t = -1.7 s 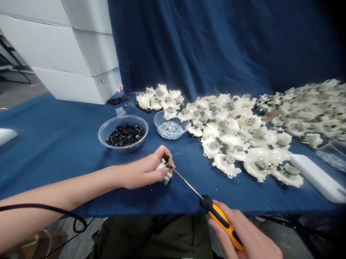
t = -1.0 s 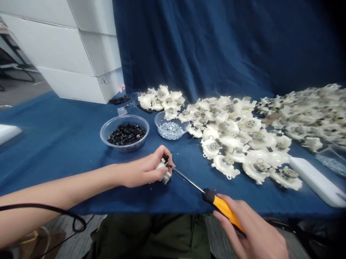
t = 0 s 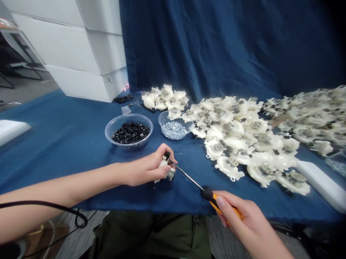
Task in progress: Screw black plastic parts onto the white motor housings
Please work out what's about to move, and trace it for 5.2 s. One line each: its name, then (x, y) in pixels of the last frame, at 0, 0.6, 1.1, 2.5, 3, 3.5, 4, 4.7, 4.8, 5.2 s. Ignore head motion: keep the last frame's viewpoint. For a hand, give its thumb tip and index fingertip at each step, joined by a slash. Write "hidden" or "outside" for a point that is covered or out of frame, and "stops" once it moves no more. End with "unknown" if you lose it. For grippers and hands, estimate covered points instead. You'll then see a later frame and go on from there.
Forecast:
orange and black screwdriver: (208, 194) (215, 189) (213, 189) (213, 190) (214, 192) (216, 188) (218, 196) (194, 142) (194, 145) (192, 150)
white motor housing: (167, 170) (167, 166) (169, 168) (168, 168) (168, 169) (167, 168) (166, 161) (158, 161) (157, 162) (160, 166)
small black plastic part: (168, 155) (173, 156) (173, 156) (172, 155) (172, 157) (171, 157) (169, 151) (174, 150) (174, 151) (172, 156)
left hand: (172, 167)/(173, 162) (180, 172)/(179, 162) (183, 178)/(180, 166) (182, 176)/(180, 167) (180, 179)/(179, 169) (180, 178)/(178, 169) (181, 169)/(177, 159) (166, 140)/(175, 156) (166, 140)/(174, 153) (168, 139)/(169, 153)
right hand: (214, 199)/(213, 211) (220, 199)/(219, 193) (216, 194)/(214, 197) (216, 198)/(213, 199) (215, 194)/(219, 210) (219, 195)/(216, 194) (220, 202)/(221, 212) (173, 153)/(173, 150) (174, 153)/(173, 152) (172, 159)/(171, 155)

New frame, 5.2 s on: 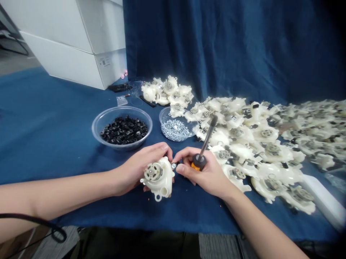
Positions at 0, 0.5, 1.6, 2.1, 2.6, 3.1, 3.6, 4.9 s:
orange and black screwdriver: (199, 160) (202, 165) outside (309, 125) outside (199, 117) (189, 127) (195, 130)
white motor housing: (158, 178) (158, 175) (316, 126) hidden hidden hidden hidden hidden
right hand: (175, 171)/(173, 163) (174, 169)/(173, 160) outside/(337, 129) (298, 126)/(304, 132) (328, 102)/(309, 113) (191, 114)/(186, 112) (182, 134)/(185, 137) (180, 134)/(195, 142)

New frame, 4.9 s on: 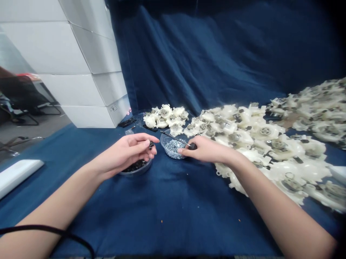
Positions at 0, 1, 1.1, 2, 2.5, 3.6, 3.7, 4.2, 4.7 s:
orange and black screwdriver: (191, 146) (195, 140) (200, 139) (192, 153) (197, 158) (196, 163) stops
small black plastic part: (151, 145) (174, 169) (173, 168) (173, 176) (175, 169) (173, 167) stops
left hand: (151, 143)/(157, 143) (175, 166)/(179, 168) (175, 168)/(181, 165) (177, 179)/(170, 175) (177, 167)/(180, 173) (176, 168)/(174, 166) (176, 169)/(174, 166) (176, 170)/(170, 166) (176, 170)/(168, 168)
right hand: (179, 153)/(196, 157) (184, 143)/(186, 145) (186, 141)/(189, 143) (173, 164)/(175, 160) (176, 168)/(177, 163) (177, 169)/(176, 166) stops

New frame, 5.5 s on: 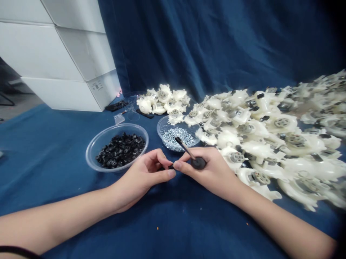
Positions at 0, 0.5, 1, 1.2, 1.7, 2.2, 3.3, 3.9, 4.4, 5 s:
orange and black screwdriver: (198, 163) (198, 163) (207, 162) (205, 163) (198, 165) (206, 153) (212, 161) (212, 160) (213, 158) (211, 157)
small black plastic part: (171, 167) (172, 168) (173, 163) (173, 162) (171, 165) (173, 163) (164, 152) stops
small silver screw: hidden hidden (175, 161) (175, 162) (173, 163) (174, 162) (166, 151) stops
left hand: (178, 172)/(164, 166) (178, 172)/(165, 168) (175, 167)/(169, 162) (174, 169)/(169, 163) (179, 170)/(167, 166) (173, 159)/(176, 158) (164, 148)/(166, 149) stops
right hand: (173, 166)/(178, 169) (175, 162)/(184, 174) (181, 166)/(178, 159) (180, 166)/(177, 162) (176, 165)/(176, 166) (207, 164)/(200, 149) (219, 169)/(206, 154) (223, 168)/(216, 159) (221, 166)/(218, 157) (223, 164)/(215, 156)

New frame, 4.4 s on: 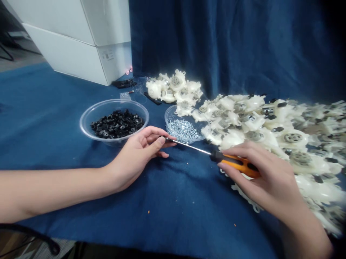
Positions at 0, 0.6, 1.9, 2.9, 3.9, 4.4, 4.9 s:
orange and black screwdriver: (217, 156) (215, 154) (216, 158) (217, 160) (223, 167) (227, 178) (252, 159)
small black plastic part: (166, 139) (166, 139) (165, 141) (164, 144) (163, 151) (163, 155) (166, 153)
small silver screw: (169, 139) (169, 139) (168, 141) (168, 144) (169, 152) (170, 156) (171, 153)
left hand: (169, 136)/(169, 136) (168, 136)/(168, 135) (169, 140)/(169, 139) (171, 143)/(170, 141) (170, 153)/(175, 149) (171, 159)/(178, 156) (173, 159)/(174, 149)
right hand: (224, 166)/(223, 156) (226, 164)/(220, 155) (219, 169)/(221, 155) (229, 166)/(218, 157) (231, 172)/(223, 166) (231, 185)/(215, 177) (255, 164)/(236, 169)

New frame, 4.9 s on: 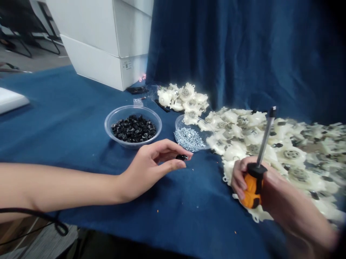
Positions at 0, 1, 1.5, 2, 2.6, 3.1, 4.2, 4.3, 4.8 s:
orange and black screwdriver: (256, 170) (246, 153) (236, 151) (259, 152) (228, 166) (218, 167) (211, 165) stops
small black plastic part: (182, 157) (217, 145) hidden hidden (205, 162) (197, 163) (193, 163) (194, 163) (195, 160)
white motor housing: hidden (191, 89) (190, 88) (222, 150) (180, 180) (172, 174) (172, 168) (175, 168) (180, 163)
left hand: (188, 163)/(188, 155) (194, 97)/(192, 84) (198, 94)/(192, 80) (223, 166)/(225, 118) (188, 184)/(191, 163) (176, 185)/(190, 165) (171, 187)/(181, 157) (174, 185)/(180, 152) (176, 156)/(186, 147)
right hand: (259, 174)/(242, 177) (231, 141)/(222, 143) (225, 142)/(215, 142) (249, 140)/(230, 134) (207, 161)/(199, 159) (199, 165)/(194, 162) (195, 163)/(191, 163) (195, 162)/(192, 161) (198, 161)/(194, 159)

